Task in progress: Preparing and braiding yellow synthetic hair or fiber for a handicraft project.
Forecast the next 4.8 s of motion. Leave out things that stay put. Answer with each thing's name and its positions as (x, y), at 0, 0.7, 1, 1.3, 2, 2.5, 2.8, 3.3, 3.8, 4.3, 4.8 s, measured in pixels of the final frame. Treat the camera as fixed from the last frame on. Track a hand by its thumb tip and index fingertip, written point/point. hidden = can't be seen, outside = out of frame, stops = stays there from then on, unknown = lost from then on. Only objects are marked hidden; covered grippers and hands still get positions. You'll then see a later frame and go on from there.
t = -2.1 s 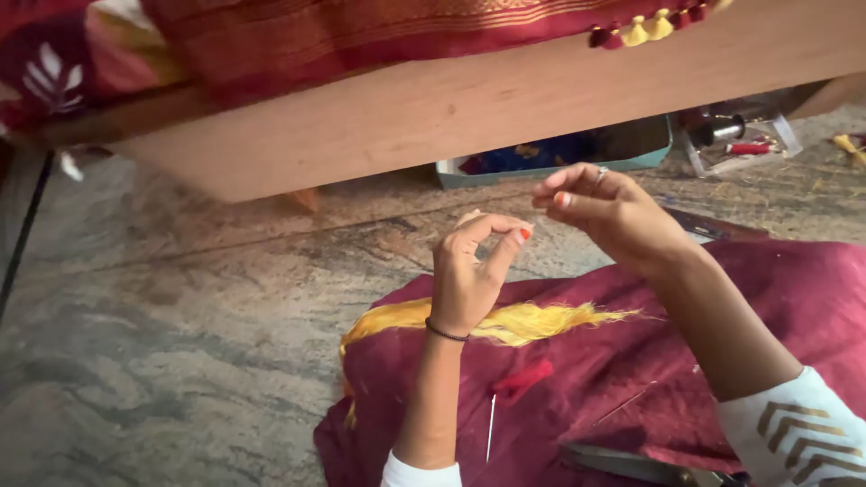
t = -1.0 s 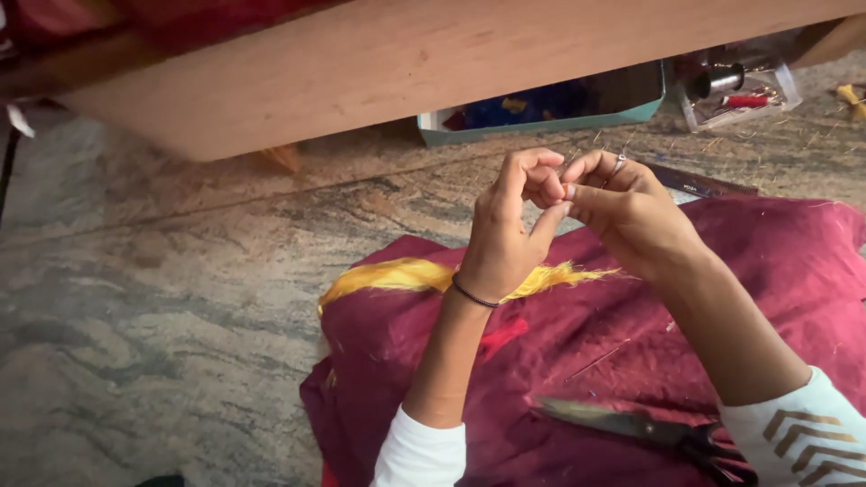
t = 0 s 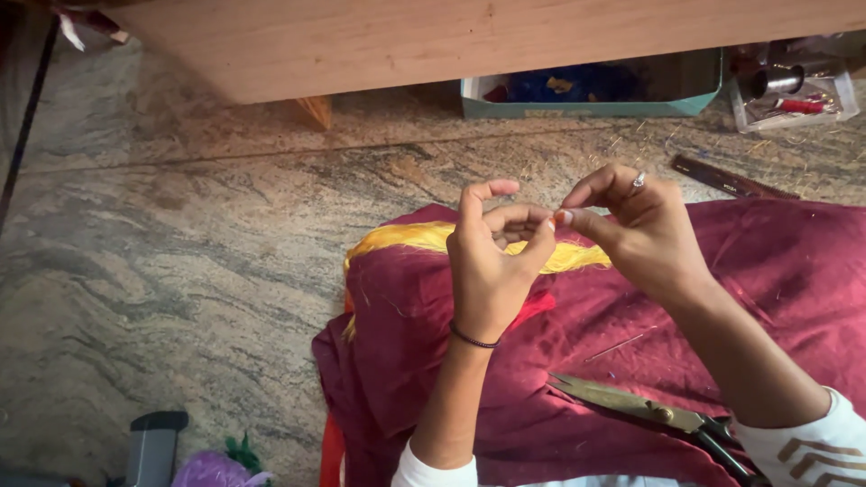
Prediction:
left hand: (548, 221)/(513, 186) (547, 228)/(505, 211) (540, 232)/(503, 220) (541, 238)/(509, 227) (531, 231)/(532, 231) (539, 247)/(549, 250) (552, 260)/(563, 262) (537, 219)/(549, 227) (576, 217)/(571, 192) (615, 237)/(584, 185) (606, 237)/(584, 186)
right hand: (568, 215)/(572, 207) (556, 225)/(560, 217) (557, 226)/(560, 221) (562, 225)/(564, 221) (551, 234)/(553, 228) (557, 259)/(567, 269) (567, 262)/(588, 280) (613, 227)/(600, 210) (636, 226)/(616, 213) (621, 230)/(618, 225) (612, 225)/(606, 224)

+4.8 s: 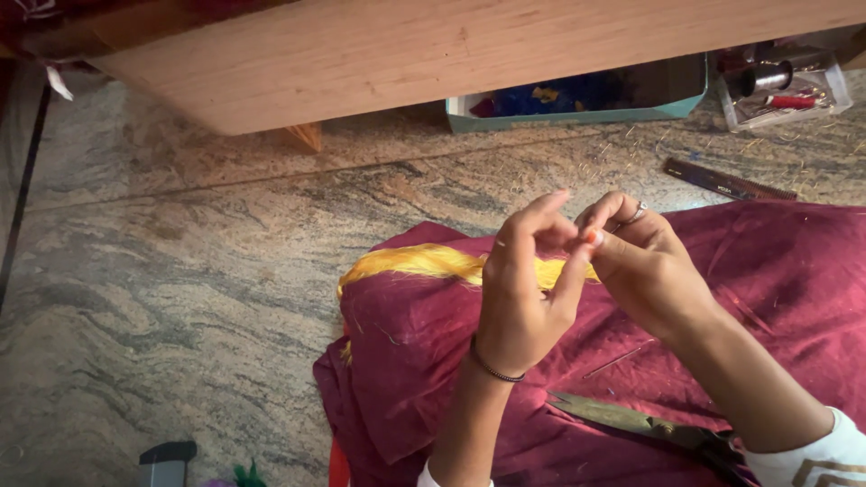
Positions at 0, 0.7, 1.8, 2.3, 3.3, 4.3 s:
yellow fiber bundle: (457, 265) (457, 265) (457, 265) (455, 256) (409, 255) (415, 268)
left hand: (594, 246)/(568, 196) (551, 242)/(529, 207) (405, 215)/(402, 222) (344, 286)/(353, 276) (294, 238)/(291, 260) (360, 214)/(343, 194)
right hand: (600, 233)/(595, 232) (573, 239)/(581, 229) (660, 210)/(643, 234) (618, 254)/(617, 244) (700, 243)/(686, 243) (431, 240)/(426, 232)

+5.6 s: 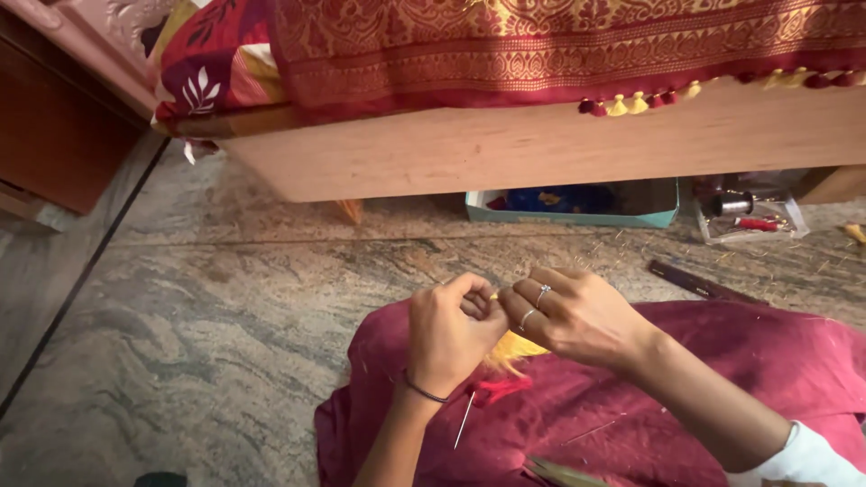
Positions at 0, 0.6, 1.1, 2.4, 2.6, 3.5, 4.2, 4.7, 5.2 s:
yellow fiber bundle: (511, 346) (542, 310) (572, 318) (593, 308) (587, 312) (578, 285) (559, 299) (569, 305) (572, 303)
left hand: (496, 305)/(490, 300) (527, 278)/(526, 273) (563, 288)/(565, 290) (588, 286)/(587, 284) (584, 291)/(581, 287) (569, 249)/(579, 251) (515, 255)/(524, 267) (546, 266)/(559, 270) (507, 243)/(519, 246)
right hand: (525, 316)/(508, 293) (583, 286)/(568, 250) (588, 283)/(585, 280) (638, 282)/(637, 253) (647, 293)/(652, 241) (603, 314)/(567, 314) (591, 306)/(591, 274) (597, 313)/(590, 297) (671, 316)/(665, 300)

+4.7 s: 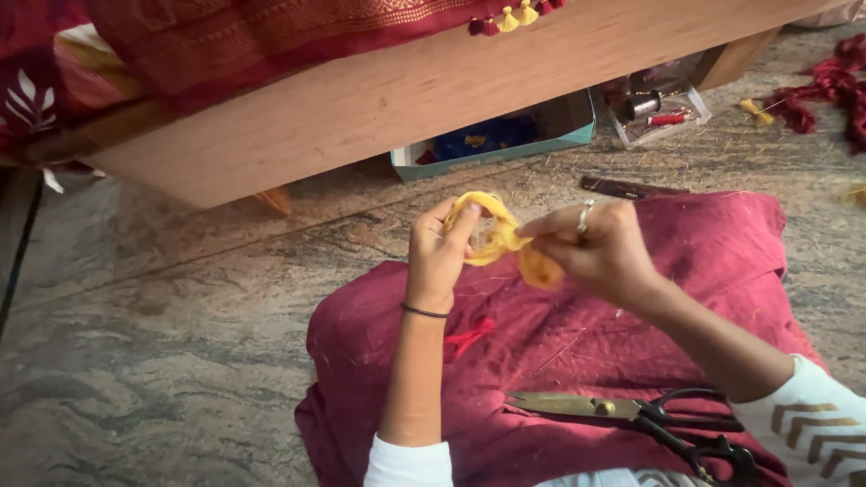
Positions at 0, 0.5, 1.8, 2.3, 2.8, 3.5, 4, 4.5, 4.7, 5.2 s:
yellow fiber bundle: (506, 238) (510, 236) (545, 262) (594, 214) (638, 222) (741, 185) (810, 183) (674, 234) (676, 234) (661, 250)
left hand: (474, 205)/(489, 206) (433, 192)/(446, 192) (489, 191)/(502, 189) (478, 200)/(491, 199) (452, 230)/(462, 227) (437, 217)/(427, 202) (678, 206)/(698, 199) (588, 225)/(594, 216) (589, 224)/(595, 217) (593, 251)/(602, 237)
right hand: (533, 239)/(522, 226) (601, 224)/(594, 211) (596, 316)/(591, 316) (708, 238)/(694, 228) (813, 197)/(810, 201) (856, 122)/(855, 145) outside (734, 356)/(729, 331) (662, 415)/(654, 394) (782, 220)/(768, 217)

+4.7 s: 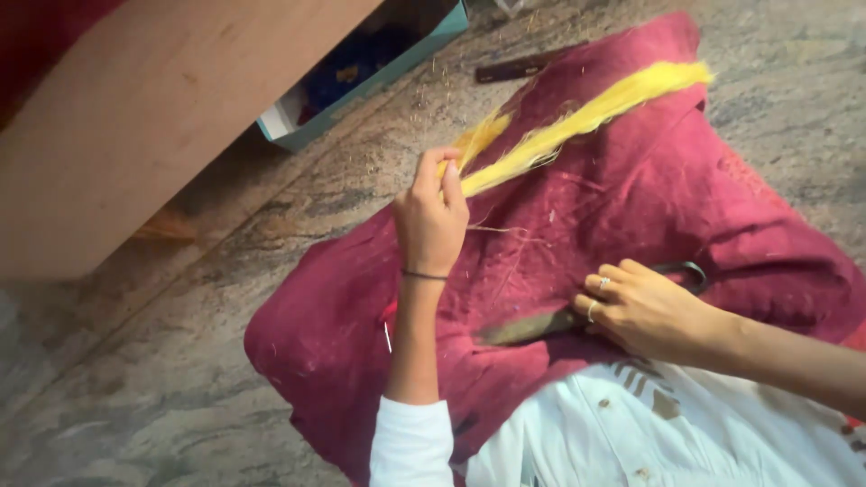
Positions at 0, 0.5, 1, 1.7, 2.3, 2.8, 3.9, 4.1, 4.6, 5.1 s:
yellow fiber bundle: (544, 141) (535, 166) (542, 169) (528, 157) (546, 169) (545, 171) (550, 182) (540, 190) (540, 198) (531, 210)
brown comb: (525, 65) (525, 65) (542, 53) (563, 137) (790, 43) hidden hidden (666, 17) (611, 102) (561, 181)
left hand: (451, 166)/(454, 154) (465, 194)/(469, 175) (470, 207)/(474, 188) (467, 179)/(464, 155) (467, 209)/(470, 188) (494, 197)/(495, 173) (508, 223)/(512, 210) (469, 261)/(472, 254) (477, 283)/(477, 280) (490, 278)/(493, 282)
right hand: (596, 328)/(583, 311) (652, 77)/(638, 79) (565, 64)/(555, 51) (600, 149)/(604, 144) (781, 53)/(792, 42) (607, 176)/(630, 163) (612, 131)/(590, 115) (677, 66)/(666, 43) (696, 71)/(702, 72) (606, 192)/(566, 186)

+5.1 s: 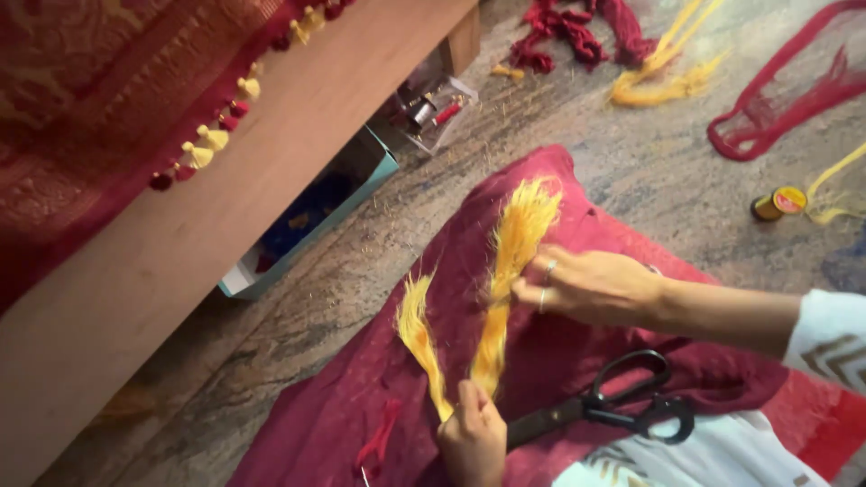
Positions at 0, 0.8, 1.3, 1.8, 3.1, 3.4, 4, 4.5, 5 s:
yellow fiber bundle: (497, 314) (518, 289) (506, 285) (507, 288) (492, 313) (495, 311) (492, 299) (497, 289) (494, 295)
brown comb: (511, 292) (610, 116) (533, 205) (531, 253) (525, 251) (534, 228) (535, 203) (547, 201) (540, 215)
left hand: (476, 391)/(480, 396) (485, 316)/(489, 323) (486, 325)/(491, 334) (487, 327)/(492, 334) (461, 381)/(459, 382) (468, 387)/(464, 384) (450, 378)/(451, 388) (452, 377)/(453, 386) (453, 381)/(455, 382)
right hand: (554, 292)/(518, 293) (619, 130)/(624, 128) (547, 235)/(527, 227) (552, 235)/(530, 232) (561, 250)/(539, 239) (552, 250)/(537, 243) (570, 235)/(550, 206) (562, 219)/(564, 206) (562, 219)/(547, 208)

